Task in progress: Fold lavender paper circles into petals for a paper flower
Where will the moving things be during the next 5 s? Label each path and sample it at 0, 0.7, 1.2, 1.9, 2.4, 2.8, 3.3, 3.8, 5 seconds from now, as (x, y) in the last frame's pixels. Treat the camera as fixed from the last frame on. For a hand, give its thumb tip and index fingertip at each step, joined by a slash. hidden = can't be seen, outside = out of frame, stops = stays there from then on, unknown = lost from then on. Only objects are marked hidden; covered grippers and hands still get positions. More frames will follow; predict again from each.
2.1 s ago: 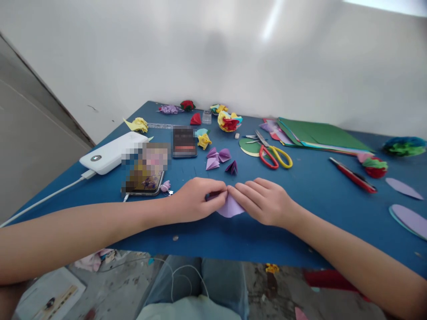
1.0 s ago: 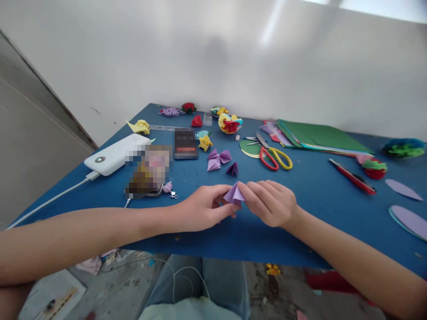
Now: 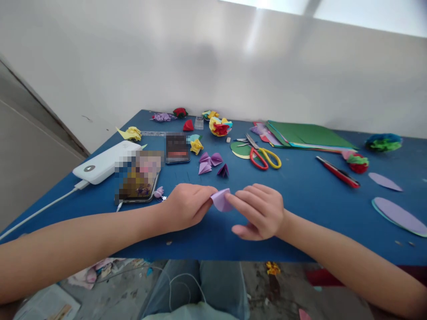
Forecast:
lavender paper petal: (221, 200) (218, 207) (218, 208) (217, 210) (218, 211) (219, 212) (222, 194) (221, 195) (221, 185)
left hand: (211, 200)/(217, 198) (213, 198)/(210, 206) (216, 197)/(209, 208) (215, 202)/(213, 209) (217, 201)/(212, 208) (218, 198)/(213, 207) (219, 193)/(211, 204) (221, 194)/(211, 208) (219, 192)/(219, 197)
right hand: (230, 219)/(226, 199) (224, 202)/(221, 204) (224, 202)/(223, 206) (224, 203)/(222, 204) (224, 202)/(222, 205) (223, 202)/(222, 205) (227, 191)/(230, 198) (227, 190)/(235, 200) (219, 197)/(230, 211)

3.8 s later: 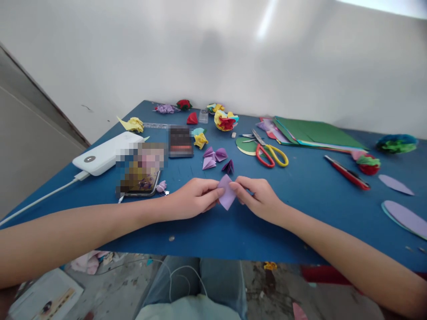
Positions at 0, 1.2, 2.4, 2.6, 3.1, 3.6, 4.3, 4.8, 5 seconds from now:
lavender paper petal: (227, 192) (227, 181) (226, 196) (228, 196) (228, 196) (230, 201) (229, 211) (234, 206) (233, 195)
left hand: (227, 191)/(216, 205) (225, 188)/(225, 194) (222, 191)/(222, 198) (221, 191)/(216, 201) (221, 192)/(216, 201) (222, 196)/(221, 199) (226, 195)/(219, 207) (228, 198)/(216, 210) (226, 190)/(219, 204)
right hand: (233, 187)/(240, 198) (225, 193)/(235, 208) (234, 193)/(234, 193) (233, 191)/(234, 190) (233, 191)/(234, 190) (232, 191)/(231, 191) (229, 198)/(229, 199) (228, 191)/(230, 199) (230, 187)/(230, 196)

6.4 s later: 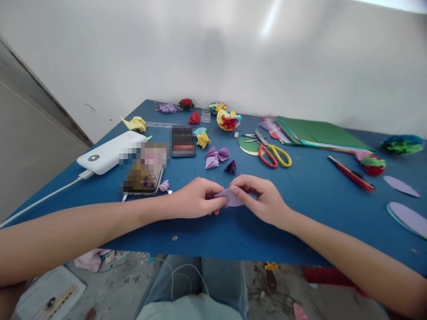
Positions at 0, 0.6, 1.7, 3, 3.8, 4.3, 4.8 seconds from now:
lavender paper petal: (230, 197) (228, 200) (230, 207) (230, 190) (230, 186) (226, 190) (224, 198)
left hand: (228, 201)/(222, 212) (227, 206)/(226, 214) (227, 200)/(213, 214) (225, 181)/(224, 184) (224, 181)/(220, 184) (226, 184)/(221, 195) (229, 194)/(225, 200)
right hand: (234, 191)/(231, 194) (232, 196)/(233, 202) (232, 198)/(228, 198) (235, 190)/(249, 207) (236, 187)/(248, 207) (245, 195)/(234, 187) (237, 203)/(230, 200)

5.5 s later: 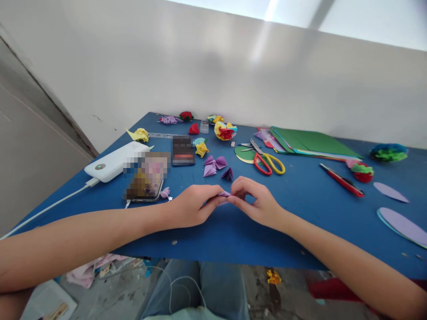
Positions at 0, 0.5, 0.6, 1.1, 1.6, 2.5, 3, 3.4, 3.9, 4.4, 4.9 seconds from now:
lavender paper petal: (224, 196) (224, 196) (225, 196) (224, 197) (224, 202) (223, 213) (225, 211) (225, 209) stops
left hand: (224, 200)/(226, 202) (221, 194)/(221, 201) (221, 194)/(221, 202) (221, 196)/(223, 202) (223, 200)/(223, 206) (224, 209)/(213, 219) (226, 205)/(215, 216) (226, 202)/(215, 215) (229, 198)/(219, 214) (230, 203)/(217, 217) (226, 205)/(211, 216)
right hand: (231, 200)/(232, 199) (232, 201)/(230, 198) (232, 201)/(230, 199) (231, 201)/(229, 199) (232, 200)/(231, 202) (229, 206)/(228, 209) (230, 200)/(230, 206) stops

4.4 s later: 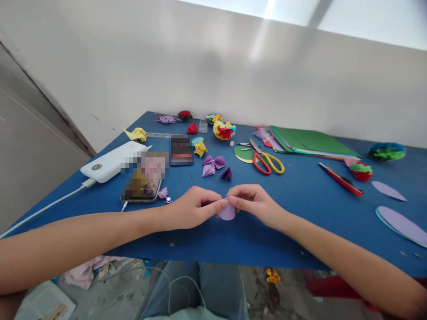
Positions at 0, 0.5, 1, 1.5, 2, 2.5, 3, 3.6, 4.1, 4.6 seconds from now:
lavender paper petal: (227, 210) (228, 208) (226, 207) (229, 209) (229, 212) (226, 215) (221, 213) (220, 207) (218, 202) (219, 196)
left hand: (229, 203)/(215, 218) (225, 205)/(210, 217) (224, 206)/(212, 216) (225, 208)/(209, 218) (225, 208)/(209, 218) (227, 215)/(215, 227) (225, 217)/(217, 225) (226, 214)/(222, 223) (227, 206)/(216, 220) (225, 198)/(213, 211)
right hand: (231, 200)/(229, 204) (230, 199)/(229, 203) (232, 201)/(230, 201) (233, 197)/(233, 204) (233, 198)/(230, 209) (227, 208)/(229, 216) (225, 208)/(226, 216) (227, 209)/(229, 220) (227, 210)/(235, 225) (239, 199)/(228, 193)

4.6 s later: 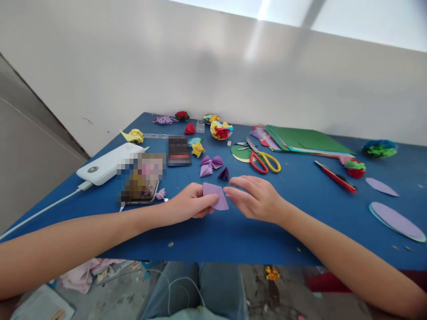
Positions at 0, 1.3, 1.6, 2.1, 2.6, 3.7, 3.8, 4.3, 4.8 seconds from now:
lavender paper petal: (216, 196) (220, 207) (218, 207) (218, 211) (221, 210) (217, 196) (220, 202) (218, 201) (219, 196)
left hand: (222, 198)/(211, 212) (220, 196)/(224, 202) (222, 194)/(216, 206) (219, 198)/(221, 205) (221, 202)/(212, 209) (222, 192)/(214, 203) stops
right hand: (236, 199)/(226, 193) (227, 206)/(224, 203) (230, 208)/(230, 211) (227, 203)/(228, 207) (228, 201)/(228, 205) (232, 201)/(218, 195) (234, 205)/(221, 200) (231, 209)/(223, 208) (229, 219)/(219, 215)

